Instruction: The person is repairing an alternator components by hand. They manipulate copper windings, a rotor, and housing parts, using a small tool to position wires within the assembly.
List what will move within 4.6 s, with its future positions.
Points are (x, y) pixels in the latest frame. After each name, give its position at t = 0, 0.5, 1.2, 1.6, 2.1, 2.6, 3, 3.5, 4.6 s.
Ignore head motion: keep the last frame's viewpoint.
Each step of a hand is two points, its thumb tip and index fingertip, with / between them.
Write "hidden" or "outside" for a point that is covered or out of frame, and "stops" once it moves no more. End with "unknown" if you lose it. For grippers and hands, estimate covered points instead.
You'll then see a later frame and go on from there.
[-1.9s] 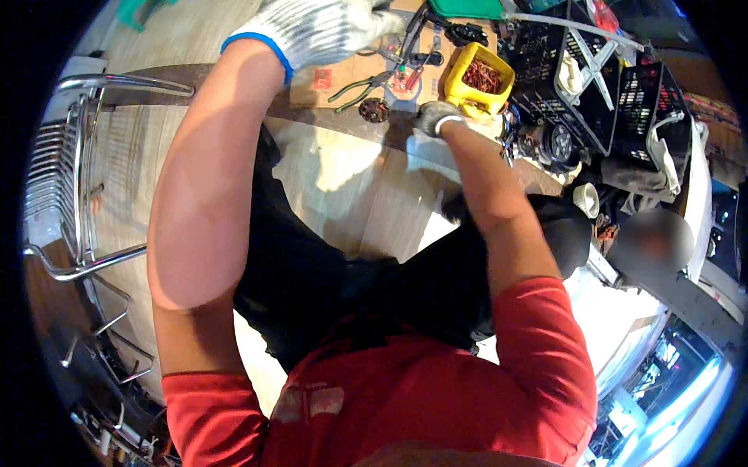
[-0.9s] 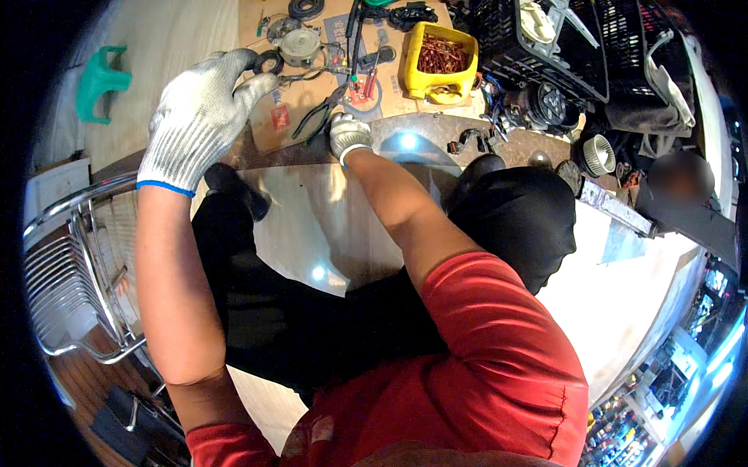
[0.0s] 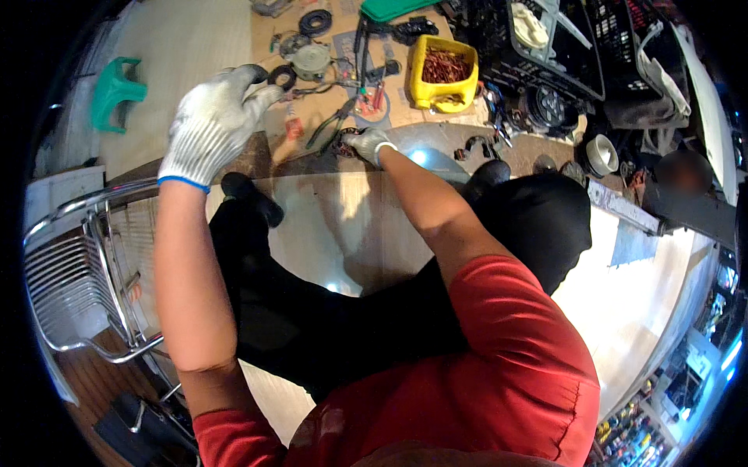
round rotor with copper windings: (348, 142) (150, 115) (263, 5) (299, 20) (356, 24) (344, 27) (335, 27) (332, 30) (351, 16)
left hand: (273, 89)/(253, 77) (272, 36)/(268, 33) (296, 30)/(301, 16) (305, 38)/(343, 27) (274, 34)/(327, 22) (265, 32)/(321, 20) (259, 32)/(317, 21) (257, 30)/(317, 21) (294, 32)/(318, 22)
right hand: (343, 138)/(357, 144) (362, 16)/(316, 35) (414, 10)/(363, 23) (388, 25)/(357, 48) (403, 25)/(375, 44) (410, 25)/(378, 42) (406, 25)/(374, 42) (410, 21)/(375, 39) (420, 18)/(379, 18)

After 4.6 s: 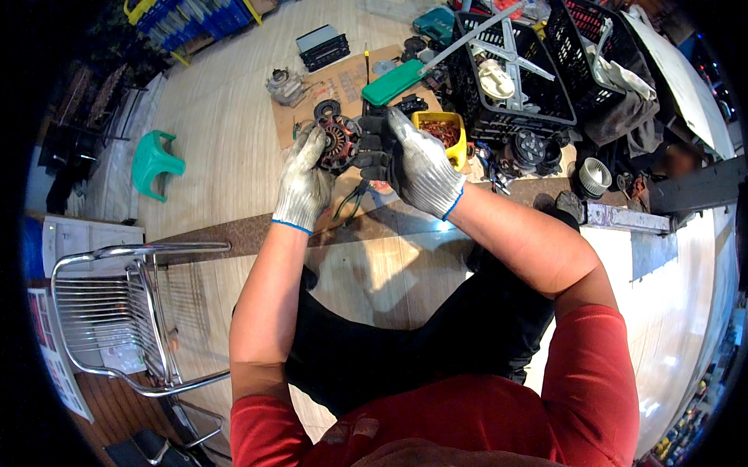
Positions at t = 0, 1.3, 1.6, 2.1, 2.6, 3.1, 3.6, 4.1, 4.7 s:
round rotor with copper windings: (337, 142) (342, 144) (339, 147) (338, 156) (344, 138) (343, 138) (345, 138) (324, 142) (312, 141)
left hand: (314, 131)/(329, 121) (286, 127)/(332, 114) (276, 129)/(326, 115) (274, 127)/(331, 118) (295, 128)/(327, 116) (304, 130)/(327, 119) (314, 129)/(328, 119) (296, 128)/(351, 123) (305, 132)/(356, 123)
right hand: (391, 112)/(367, 116) (388, 118)/(368, 131) (369, 136)/(357, 143) (361, 154)/(356, 159) (368, 133)/(359, 137) (372, 130)/(362, 132) (380, 118)/(363, 129) (371, 106)/(357, 129) (387, 94)/(381, 112)

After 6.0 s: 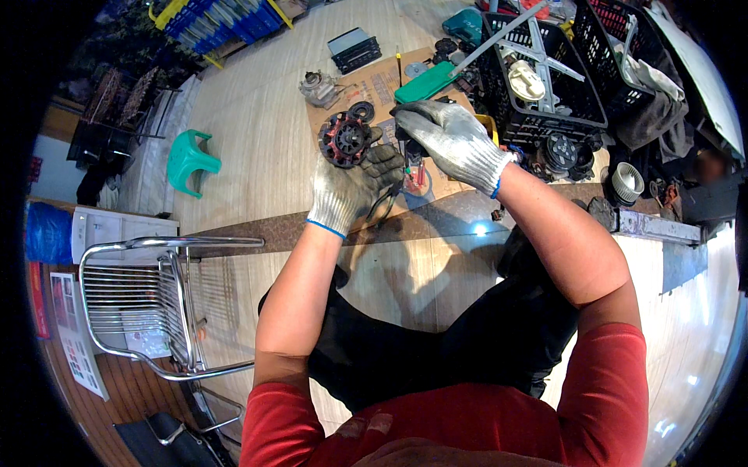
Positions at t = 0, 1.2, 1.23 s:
round rotor with copper windings: (345, 139) (314, 138) (314, 138)
left hand: (339, 131)/(380, 131) (314, 133)/(352, 120) (313, 133)/(353, 120)

